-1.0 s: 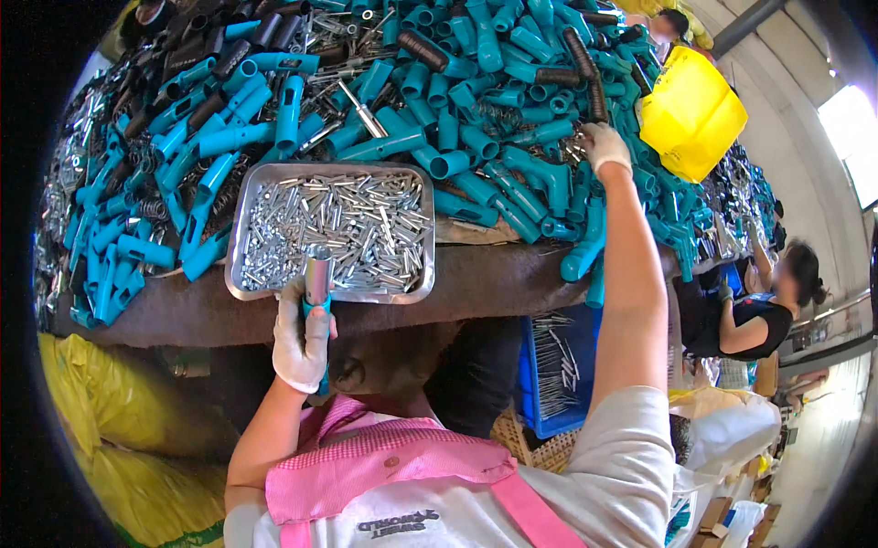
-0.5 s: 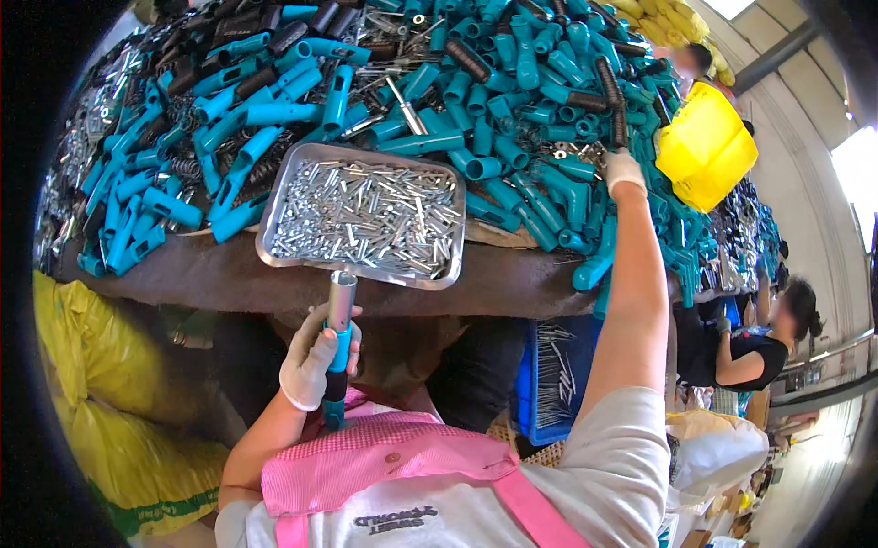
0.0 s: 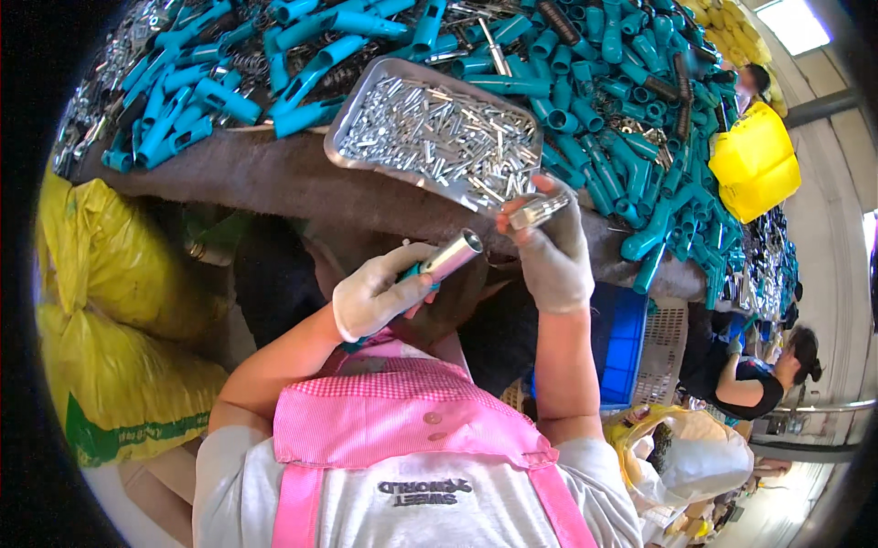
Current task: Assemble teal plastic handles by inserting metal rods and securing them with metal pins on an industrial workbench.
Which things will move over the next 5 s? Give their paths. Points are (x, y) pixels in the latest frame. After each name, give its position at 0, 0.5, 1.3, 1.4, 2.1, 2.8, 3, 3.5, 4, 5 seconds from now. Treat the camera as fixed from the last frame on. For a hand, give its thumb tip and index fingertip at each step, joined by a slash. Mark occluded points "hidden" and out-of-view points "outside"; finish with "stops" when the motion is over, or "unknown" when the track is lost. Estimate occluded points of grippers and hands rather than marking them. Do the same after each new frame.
teal plastic handle with metal barrel: (414, 279) (374, 312) (337, 303) (336, 304) (329, 302) (330, 304) (327, 302) (331, 297) (420, 354) hidden
threaded metal nozzle fitting: (539, 211) (467, 300) (451, 303) (453, 306) (439, 306) (432, 308) (439, 308) (412, 237) hidden hidden
left hand: (427, 279)/(442, 268) (404, 331)/(422, 304) (384, 319)/(393, 289) (382, 320)/(391, 289) (371, 317)/(380, 289) (372, 321)/(380, 292) (370, 321)/(376, 292) (349, 298)/(351, 270) (399, 343)/(393, 339) (383, 281)/(385, 282)
right hand: (528, 233)/(534, 186) (482, 307)/(470, 282) (464, 308)/(453, 278) (462, 312)/(452, 278) (441, 302)/(423, 296) (436, 314)/(428, 279) (443, 306)/(430, 282) (408, 347)/(414, 291) (410, 372)/(422, 344) (372, 317)/(381, 308)

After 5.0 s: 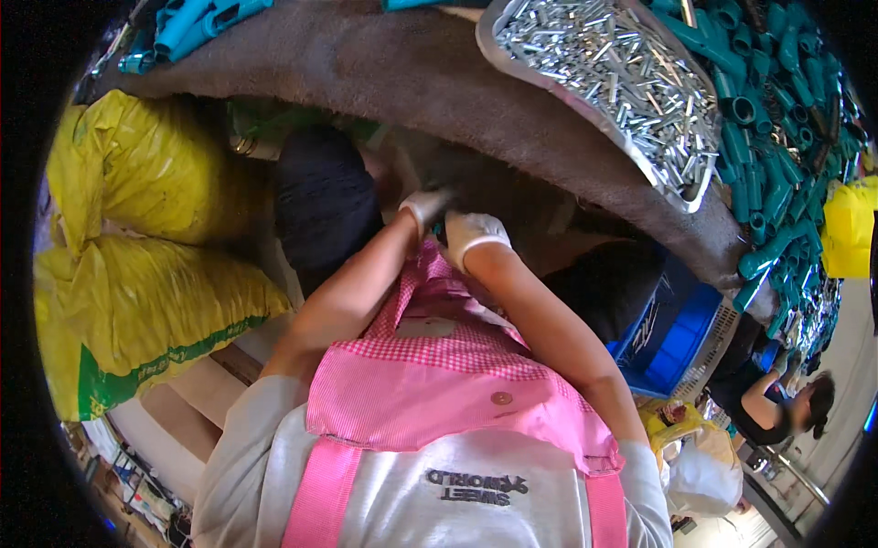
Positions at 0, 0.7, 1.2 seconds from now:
left hand: (458, 202)/(459, 202) (472, 205)/(458, 208) (453, 204)/(441, 209)
right hand: (446, 249)/(457, 237) (463, 259)/(469, 256) (461, 252)/(463, 252)

